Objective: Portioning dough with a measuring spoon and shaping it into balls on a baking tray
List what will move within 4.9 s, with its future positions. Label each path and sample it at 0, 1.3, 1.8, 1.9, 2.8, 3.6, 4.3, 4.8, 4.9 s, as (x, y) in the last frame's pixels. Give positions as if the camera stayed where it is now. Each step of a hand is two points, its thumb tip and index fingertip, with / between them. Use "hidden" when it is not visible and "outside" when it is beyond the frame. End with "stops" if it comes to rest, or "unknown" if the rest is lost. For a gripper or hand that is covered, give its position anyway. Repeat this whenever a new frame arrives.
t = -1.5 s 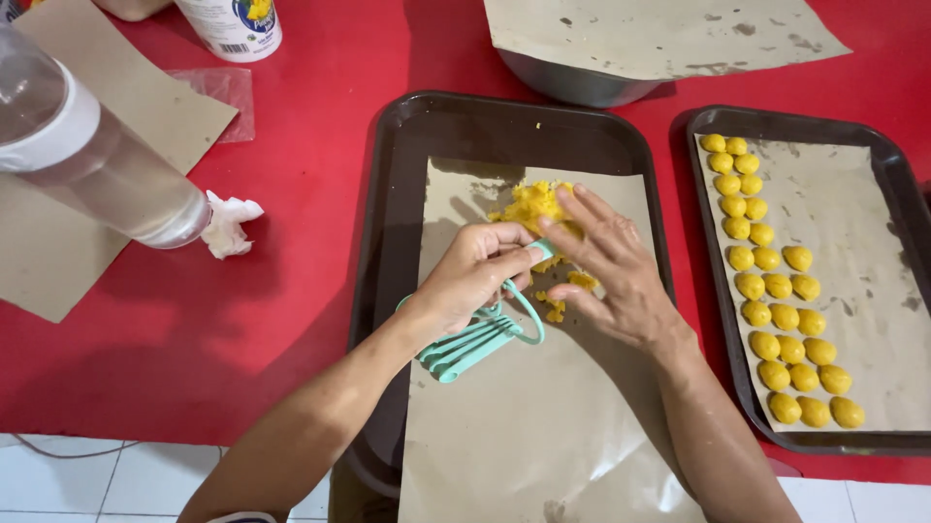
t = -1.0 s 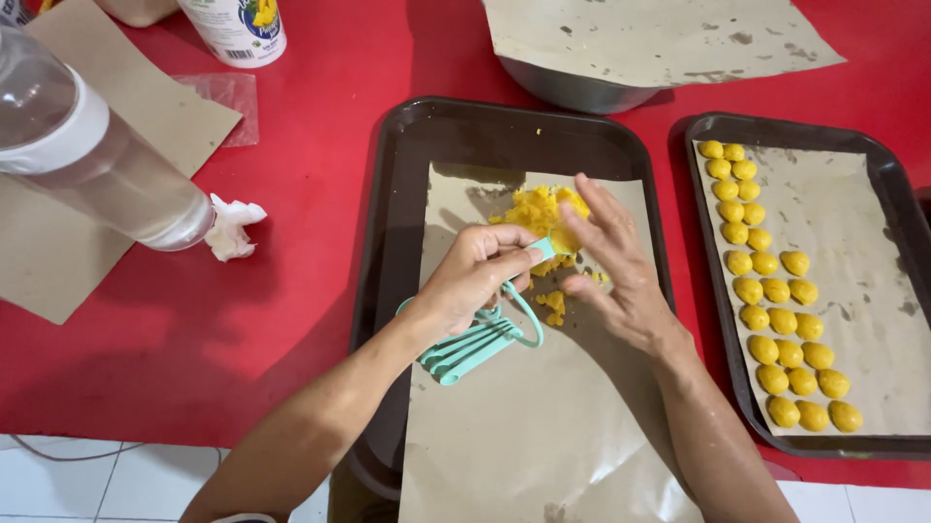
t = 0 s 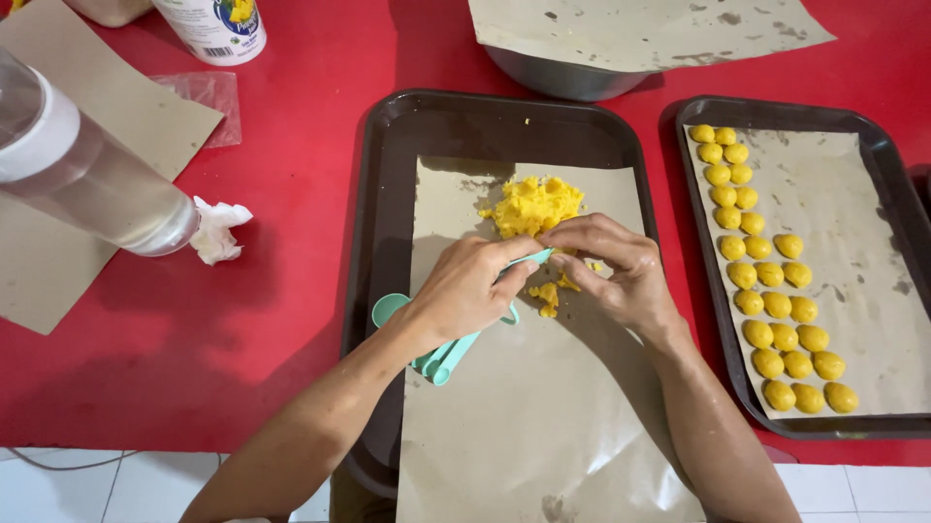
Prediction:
mint green measuring spoon set: (463, 337) (485, 320) (477, 321) (475, 318) (467, 321) (471, 336) stops
left hand: (527, 262)/(543, 265) (528, 255)/(537, 257) (521, 247)/(532, 246) (523, 245)/(534, 244) (518, 238)/(531, 241) (533, 259)/(540, 267) (529, 258)/(537, 263) (534, 266)/(541, 270) (532, 266)/(541, 272)
right hand: (548, 258)/(544, 243) (779, 217)/(776, 201) (774, 209)/(789, 168) (724, 199)/(736, 166) (544, 313)/(534, 300) (565, 240)/(568, 206) (559, 253)/(544, 236) (557, 258)/(567, 231) (554, 256)/(564, 235)

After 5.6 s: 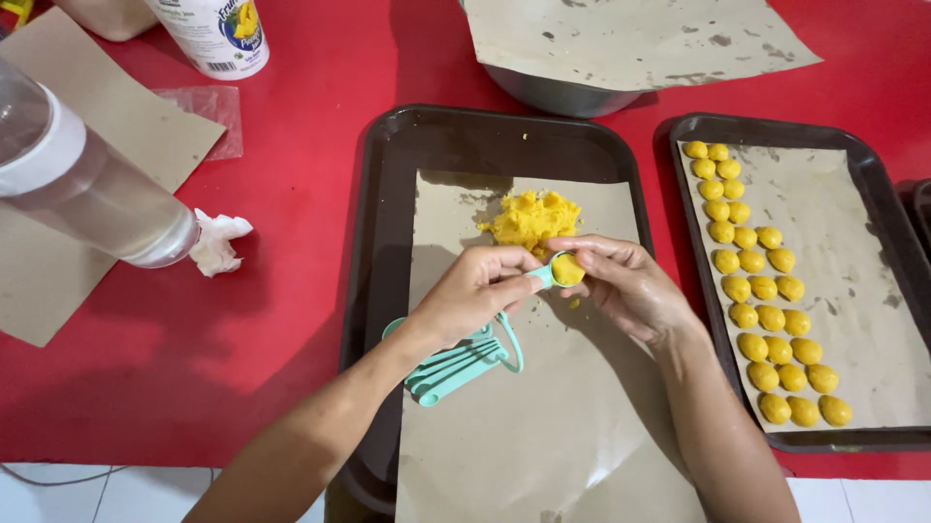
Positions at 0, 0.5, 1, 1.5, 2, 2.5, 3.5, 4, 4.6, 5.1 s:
yellow dough ball: (567, 269) (560, 265) (566, 274) (561, 268) (560, 266) (553, 260) (546, 250) (537, 230) (555, 257) (564, 280)
left hand: (536, 285)/(549, 287) (538, 281)/(548, 285) (537, 286)/(545, 294) (535, 283)/(546, 284) (534, 284)/(544, 287) (528, 280)/(539, 281) (521, 268)/(533, 270) (520, 250)/(530, 252) (530, 270)/(535, 272) (531, 283)/(537, 290)
right hand: (582, 258)/(556, 249) (576, 250)/(540, 241) (566, 284)/(554, 260) (570, 262)/(543, 249) (586, 246)/(542, 244) (569, 257)/(563, 234) (573, 234)/(564, 211) (550, 258)/(558, 201) (555, 288)/(556, 221) (550, 315)/(543, 259)

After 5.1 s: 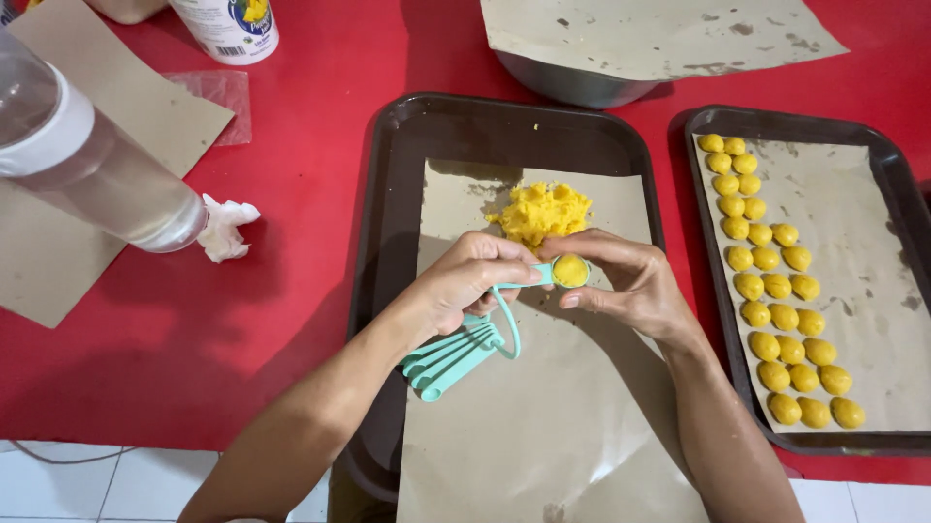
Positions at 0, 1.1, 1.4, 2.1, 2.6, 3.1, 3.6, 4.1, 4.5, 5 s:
mint green measuring spoon set: (468, 340) (473, 339) (472, 337) (474, 334) (465, 341) (480, 339) (483, 338) (484, 320) (470, 312) (463, 316)
yellow dough ball: (570, 270) (562, 247) (565, 248) (562, 245) (571, 251) (691, 201) (806, 152) (791, 193) (768, 208) (768, 208)
left hand: (537, 273)/(543, 280) (536, 270)/(545, 271) (534, 271)/(545, 268) (531, 265)/(546, 265) (535, 276)/(547, 276) (532, 282)/(541, 281) (532, 282)/(543, 283) (528, 268)/(540, 270) (511, 240)/(511, 253) (513, 243)/(522, 245)
right hand: (555, 306)/(549, 248) (564, 246)/(544, 222) (577, 246)/(552, 214) (555, 267)/(557, 222) (561, 266)/(555, 238) (565, 259)/(547, 246) (772, 153)/(771, 139) (766, 214)/(763, 188) (805, 201)/(787, 166) (518, 270)/(523, 241)

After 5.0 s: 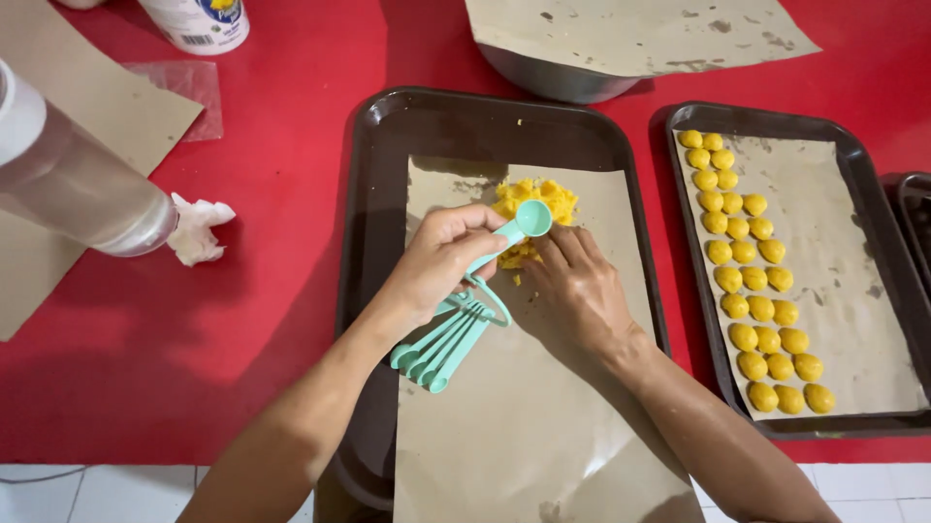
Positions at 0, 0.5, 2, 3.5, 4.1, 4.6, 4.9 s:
mint green measuring spoon set: (457, 315) (453, 319) (454, 340) (461, 330) stops
left hand: (507, 240)/(516, 243) (507, 244)/(518, 245) (511, 267)/(521, 272) (511, 251)/(524, 253) (513, 255)/(525, 257) stops
right hand: (510, 267)/(515, 238) (547, 258)/(554, 226) (552, 257)/(539, 228) (566, 243)/(544, 238) (545, 252)/(550, 221) (579, 223)/(570, 218) (570, 237)/(564, 217)

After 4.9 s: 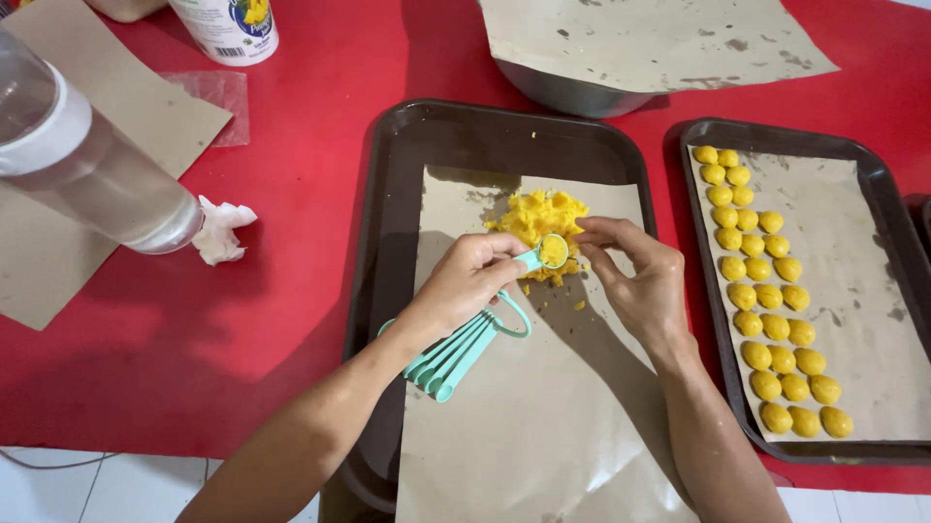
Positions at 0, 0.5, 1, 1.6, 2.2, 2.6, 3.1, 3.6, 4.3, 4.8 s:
right hand: (582, 247)/(576, 227) (545, 265)/(545, 249) (583, 239)/(577, 231) (576, 269)/(529, 220) (568, 281)/(569, 194) (543, 297)/(542, 240) (554, 266)/(546, 209) (546, 275)/(532, 221) (550, 286)/(550, 206) (540, 300)/(537, 241)

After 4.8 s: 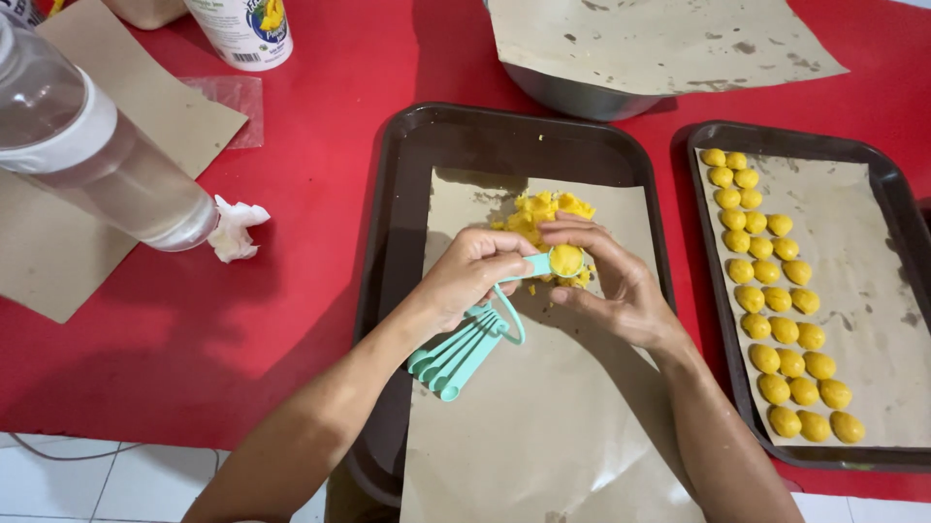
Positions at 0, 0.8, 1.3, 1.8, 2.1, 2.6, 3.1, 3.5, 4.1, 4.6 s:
yellow dough ball: (566, 260) (565, 260) (565, 260) (571, 263) (610, 243) (666, 213) (800, 181) (771, 198) stops
left hand: (531, 267)/(542, 268) (525, 257)/(530, 261) (531, 267)/(549, 269) (533, 283)/(546, 289) (535, 281)/(542, 288) (533, 273)/(546, 270) (525, 265)/(539, 266) (525, 263)/(541, 262) (517, 243)/(528, 245) (517, 250)/(529, 251)
right hand: (546, 299)/(543, 240) (564, 273)/(531, 232) (557, 273)/(552, 240) (555, 277)/(553, 251) (560, 266)/(547, 252) (666, 213)/(654, 190) (789, 184)/(797, 160) (761, 204)/(766, 185) (579, 242)/(569, 190) (567, 234)/(562, 209)

